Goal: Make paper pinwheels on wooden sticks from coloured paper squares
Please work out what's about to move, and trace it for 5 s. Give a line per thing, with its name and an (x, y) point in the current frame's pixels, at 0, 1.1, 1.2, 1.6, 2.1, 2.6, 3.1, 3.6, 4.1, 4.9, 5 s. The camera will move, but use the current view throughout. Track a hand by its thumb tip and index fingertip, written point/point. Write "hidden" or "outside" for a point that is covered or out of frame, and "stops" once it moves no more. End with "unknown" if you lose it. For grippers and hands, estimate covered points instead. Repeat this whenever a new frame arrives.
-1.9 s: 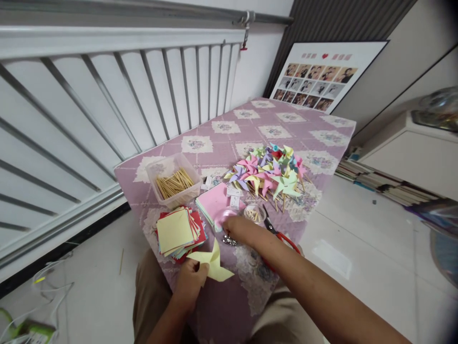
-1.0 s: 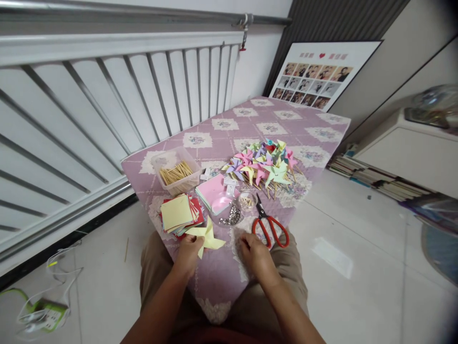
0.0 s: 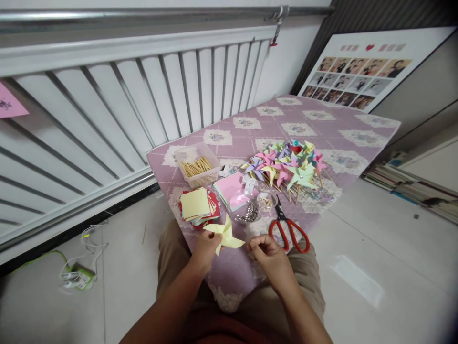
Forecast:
yellow paper pinwheel: (225, 235) (250, 242) (250, 242) (251, 243) (250, 244) (251, 245) (253, 247) (255, 246) (254, 244) (251, 252) (249, 250)
small metal pin: (248, 244) (253, 253) (253, 253) (254, 255) (254, 257) hidden hidden hidden hidden hidden hidden
left hand: (223, 235)/(224, 233) (246, 250)/(249, 257) (247, 251)/(251, 257) (248, 251)/(251, 262) (248, 252)/(253, 260) (249, 254)/(259, 258) (250, 255)/(259, 258) (248, 253)/(253, 259) (246, 251)/(251, 256) (239, 253)/(243, 257) (237, 252)/(241, 256)
right hand: (250, 240)/(251, 247) (259, 253)/(253, 259) (259, 254)/(253, 259) (261, 255)/(258, 263) (260, 256)/(260, 267) (261, 258)/(262, 270) (262, 260)/(264, 274) (261, 256)/(265, 269) (260, 253)/(269, 261) (251, 255)/(243, 246) (248, 254)/(241, 246)

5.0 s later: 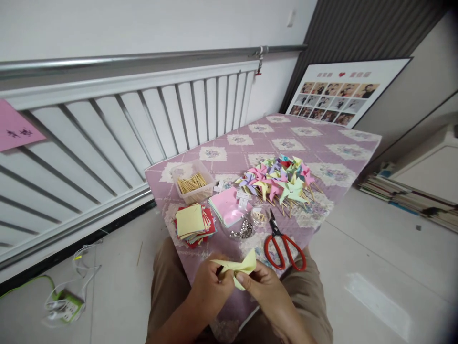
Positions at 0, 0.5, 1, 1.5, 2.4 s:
yellow paper pinwheel: (239, 268) (231, 270) (234, 281) (237, 280) (235, 272)
left hand: (227, 271)/(232, 274) (222, 272)/(228, 271) (226, 284)/(229, 281) (226, 285)/(231, 282) (232, 274)/(239, 271)
right hand: (236, 272)/(231, 264) (229, 272)/(224, 265) (233, 284)/(227, 277) (236, 287)/(229, 279) (234, 271)/(227, 264)

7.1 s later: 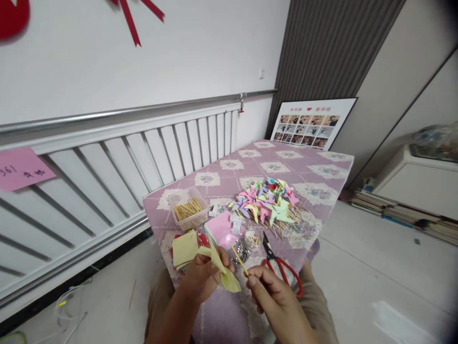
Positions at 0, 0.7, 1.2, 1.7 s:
yellow paper pinwheel: (222, 269) (225, 281) (221, 283) (221, 281)
wooden stick: (242, 265) (236, 284) (232, 287) (231, 285)
left hand: (218, 265)/(220, 266) (226, 275)/(228, 278) (223, 277)/(220, 280) (222, 272)/(219, 278)
right hand: (246, 274)/(246, 284) (243, 297)/(245, 313) (242, 301)/(244, 319) (241, 299)/(241, 314)

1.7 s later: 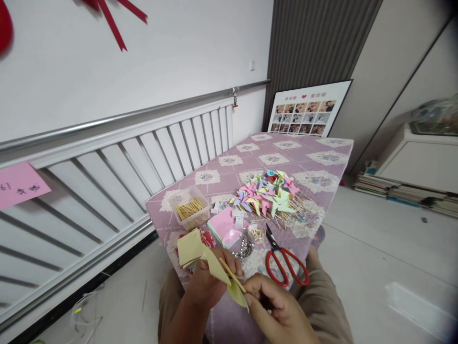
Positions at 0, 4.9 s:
yellow paper pinwheel: (224, 275) (287, 177)
wooden stick: (235, 279) (305, 187)
right hand: (245, 291)/(246, 306) (313, 192)/(311, 193)

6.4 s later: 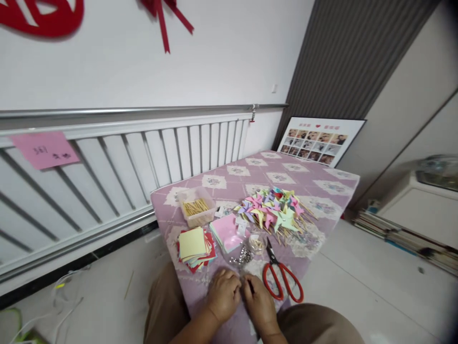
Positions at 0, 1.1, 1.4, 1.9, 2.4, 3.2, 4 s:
yellow paper square: (192, 242) (192, 242) (194, 241) (195, 240) (194, 236) (227, 289) (227, 294)
left hand: (236, 289)/(242, 290) (194, 256)/(195, 247) (193, 255)/(195, 246) (193, 252)/(195, 247) (187, 242)/(190, 242) (209, 293)/(220, 288) (222, 292)/(225, 283)
right hand: (245, 280)/(241, 280) (245, 283)/(241, 281) (244, 284)/(241, 283) (244, 282)/(241, 282) (243, 282)/(241, 282) (240, 287)/(229, 284) (231, 292)/(226, 287)

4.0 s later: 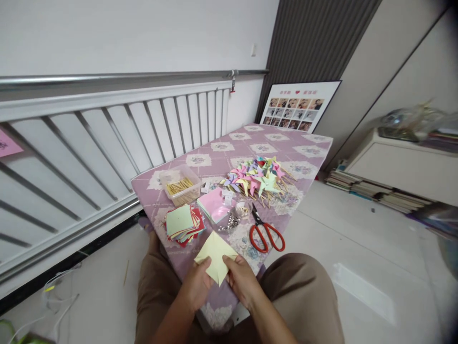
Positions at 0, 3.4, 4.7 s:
yellow paper square: (216, 256) (204, 241) (202, 244)
red-handled scissors: (263, 230) hidden (230, 297)
left hand: (212, 256)/(216, 248) (200, 242)/(199, 236) (199, 244)/(198, 236)

